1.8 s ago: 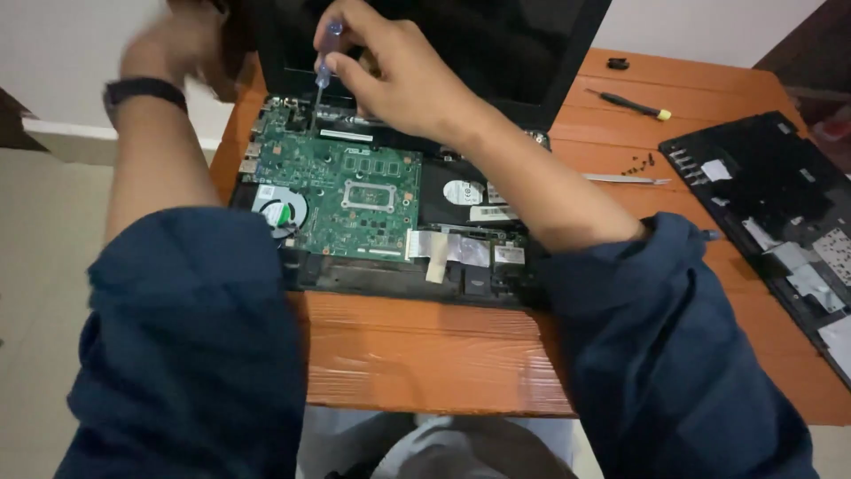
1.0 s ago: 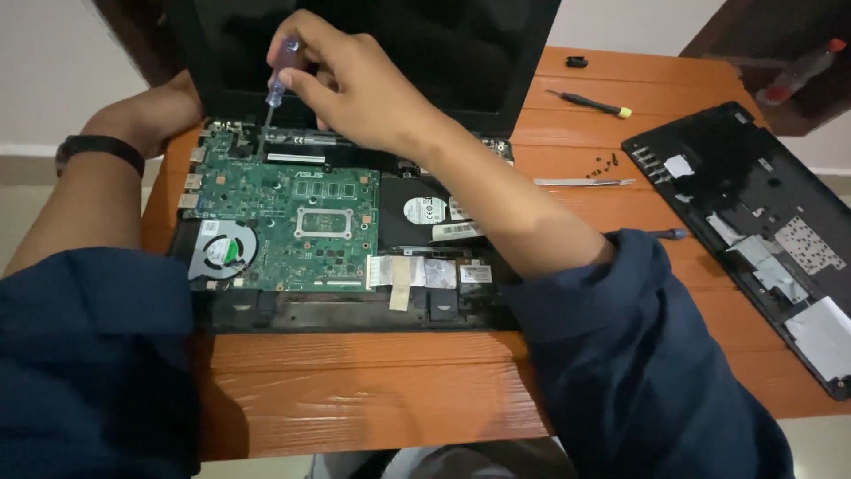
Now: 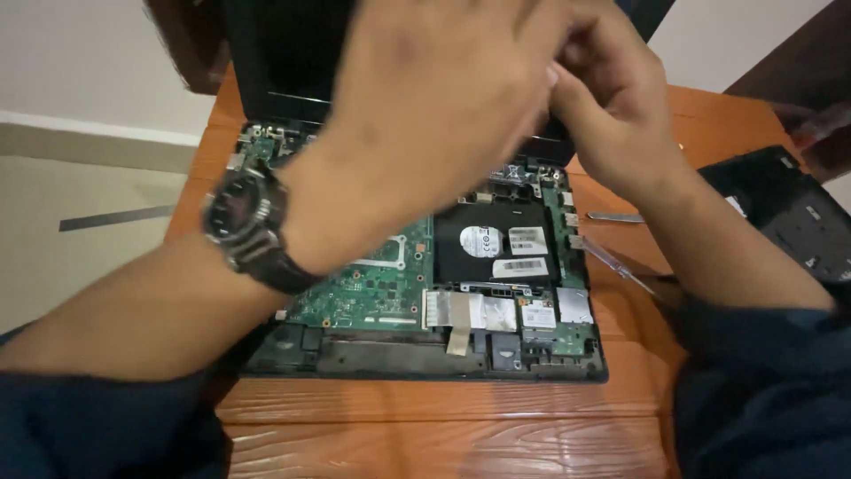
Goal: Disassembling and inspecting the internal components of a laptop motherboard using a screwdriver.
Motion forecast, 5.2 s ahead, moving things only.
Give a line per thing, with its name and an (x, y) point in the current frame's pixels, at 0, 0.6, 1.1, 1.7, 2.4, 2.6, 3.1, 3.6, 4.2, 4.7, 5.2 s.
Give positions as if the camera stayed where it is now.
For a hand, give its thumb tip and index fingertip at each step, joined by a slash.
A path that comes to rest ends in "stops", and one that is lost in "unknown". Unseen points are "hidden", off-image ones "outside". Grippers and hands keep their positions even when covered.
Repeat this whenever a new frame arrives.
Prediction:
clear purple-handled screwdriver: (534, 117) (621, 229) (627, 242) (625, 254) (610, 275) hidden hidden hidden hidden hidden (632, 281)
left hand: (531, 57)/(541, 22) (557, 221)/(559, 252) (555, 252)/(561, 255) (552, 279)/(623, 240) (621, 277)/(681, 259) (632, 283)/(685, 260) (669, 297)/(705, 264) (661, 291)/(687, 262) (642, 295)/(681, 273) (585, 274)/(678, 256) (634, 289)/(695, 265)
right hand: (546, 67)/(544, 56) (651, 224)/(620, 194) (652, 236)/(612, 207) (614, 271)/(595, 240) (587, 318)/(577, 324) (585, 306)/(573, 304) (624, 274)/(624, 252) (645, 264)/(651, 231) (631, 275)/(617, 245) (667, 258)/(610, 267) (614, 276)/(618, 248)

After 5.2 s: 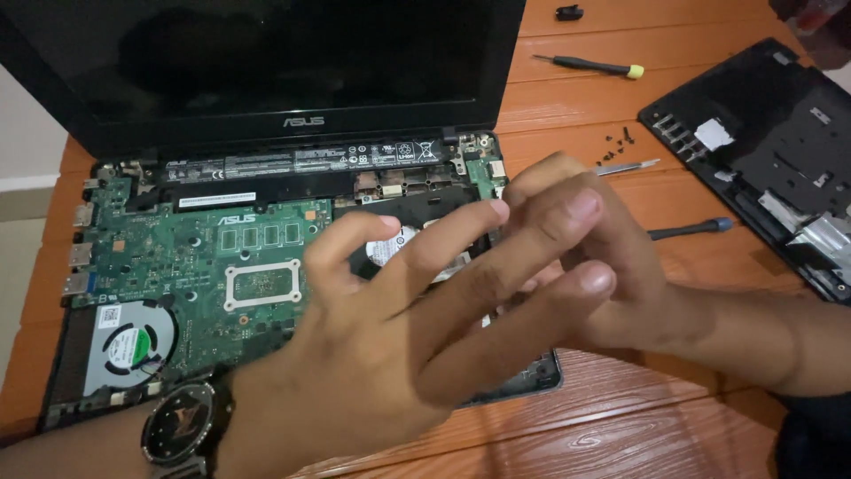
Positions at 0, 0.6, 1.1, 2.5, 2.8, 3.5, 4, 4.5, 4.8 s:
left hand: (510, 307)/(592, 257) (523, 312)/(603, 287) (520, 312)/(584, 282) (523, 318)/(562, 297) (534, 323)/(561, 309) (479, 291)/(556, 262) (479, 302)/(555, 272) (496, 300)/(559, 266) (476, 332)/(558, 277)
right hand: (521, 272)/(522, 234) (530, 271)/(543, 235) (560, 308)/(510, 274) (533, 288)/(495, 252) (544, 286)/(503, 281) (543, 272)/(492, 245) (542, 269)/(491, 251) (540, 276)/(495, 262) (515, 277)/(509, 269)

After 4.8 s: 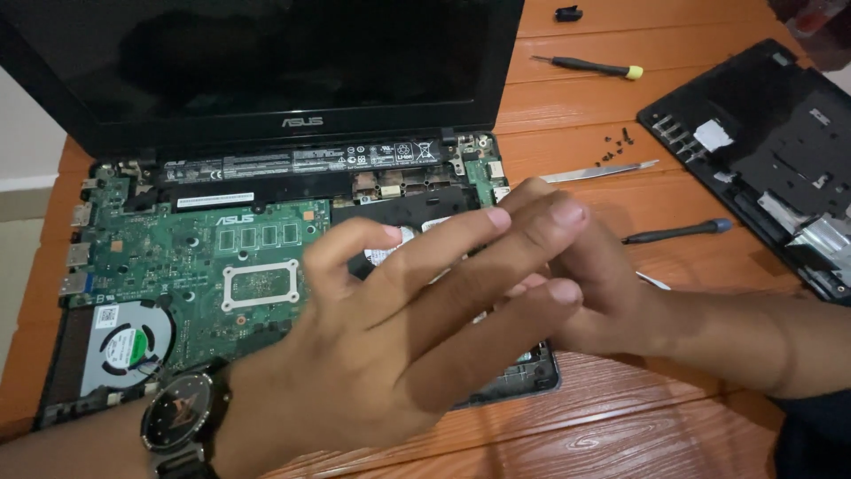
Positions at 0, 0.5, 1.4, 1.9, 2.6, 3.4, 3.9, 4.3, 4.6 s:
clear purple-handled screwdriver: hidden hidden (492, 265) (503, 286) (483, 286) (499, 279) (498, 285) (508, 285) (505, 281)
left hand: (475, 331)/(558, 277) (438, 288)/(547, 257) (486, 295)/(497, 243) (493, 316)/(518, 269) (500, 321)/(488, 280) (496, 309)/(491, 280) (496, 308)/(497, 281) (497, 318)/(497, 282) (486, 300)/(466, 307)
right hand: (515, 277)/(509, 269) (542, 277)/(484, 254) (471, 291)/(506, 283) (484, 307)/(484, 275) (491, 306)/(493, 256) (485, 309)/(471, 296) (482, 302)/(473, 290) (523, 285)/(497, 235) (510, 295)/(476, 277)

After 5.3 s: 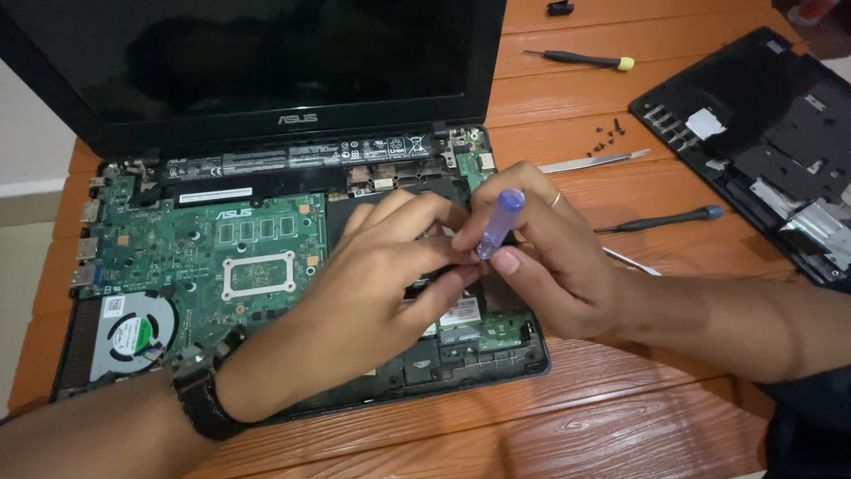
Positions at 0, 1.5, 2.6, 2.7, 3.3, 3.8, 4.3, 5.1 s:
clear purple-handled screwdriver: (492, 237) (476, 220) (475, 253) (471, 259) (453, 240) (445, 235) (445, 235) (477, 193)
left hand: (476, 280)/(486, 278) (462, 268)/(465, 263) (456, 297)/(460, 227) (454, 302)/(458, 233) (447, 289)/(458, 230) (447, 287)/(453, 249) (446, 285)/(452, 235) (368, 217)/(430, 183)
right hand: (506, 249)/(461, 239) (479, 238)/(455, 227) (466, 276)/(446, 268) (465, 277)/(445, 273) (455, 273)/(437, 274) (450, 275)/(453, 279) (451, 275)/(459, 281) (460, 249)/(448, 233)

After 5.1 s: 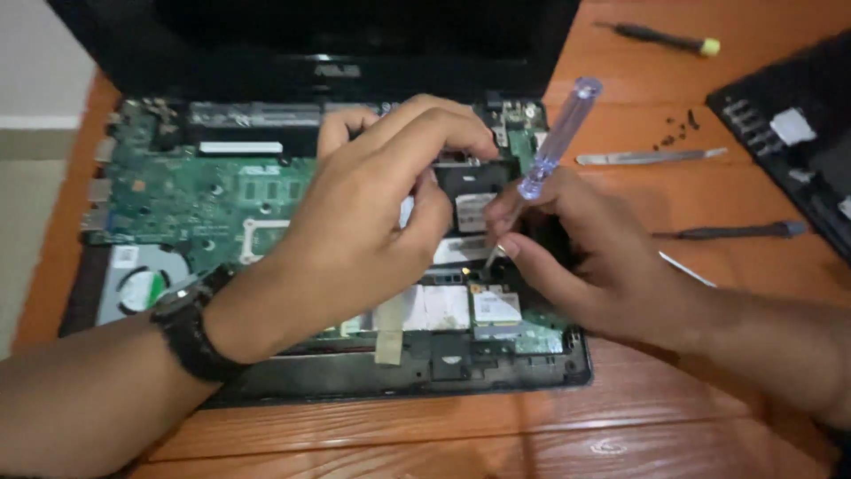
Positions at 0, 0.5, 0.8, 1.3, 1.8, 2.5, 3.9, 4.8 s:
clear purple-handled screwdriver: (537, 177) (574, 211) (587, 198) (598, 169) (608, 172) (601, 176) (597, 202) (569, 260)
left hand: (412, 189)/(491, 158) (443, 174)/(461, 196) (426, 175)/(465, 184) (462, 198)/(467, 206) (433, 186)/(450, 213) (427, 182)/(436, 209) (450, 246)/(478, 235) (417, 226)/(470, 237)
right hand: (509, 237)/(497, 219) (510, 220)/(494, 214) (532, 205)/(500, 197) (538, 179)/(526, 159) (541, 185)/(540, 160) (543, 187)/(528, 166) (540, 227)/(518, 201) (506, 262)/(477, 260)

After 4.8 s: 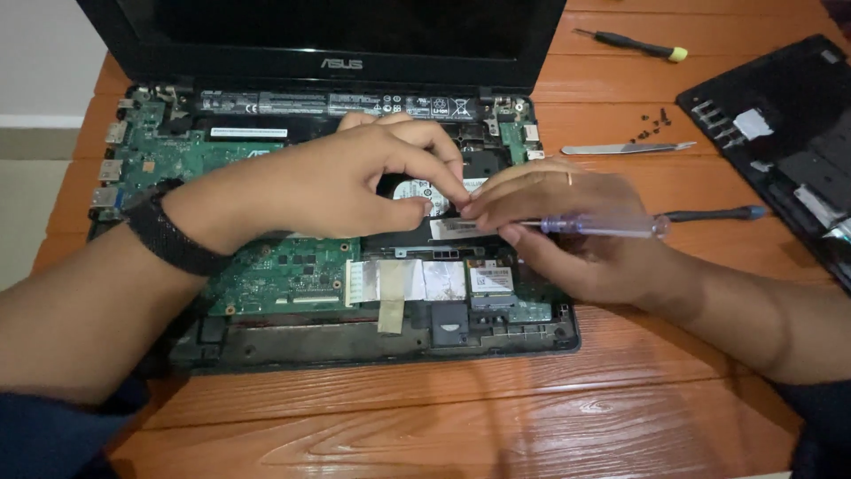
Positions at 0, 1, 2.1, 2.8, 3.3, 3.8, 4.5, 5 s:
clear purple-handled screwdriver: (558, 224) (546, 257) (565, 233) (558, 212) (547, 212) (537, 256) (550, 254) (566, 222)
left hand: (417, 204)/(466, 214) (431, 227)/(464, 221) (441, 247)/(444, 248) (453, 148)/(451, 172) (440, 119)/(437, 137) (426, 125)/(475, 76) (442, 221)/(469, 207) (434, 221)/(470, 214)
right hand: (502, 227)/(475, 227) (496, 258)/(468, 265) (503, 243)/(479, 243) (509, 228)/(478, 221) (495, 221)/(465, 212) (504, 253)/(469, 256) (505, 251)/(477, 265) (511, 234)/(487, 244)

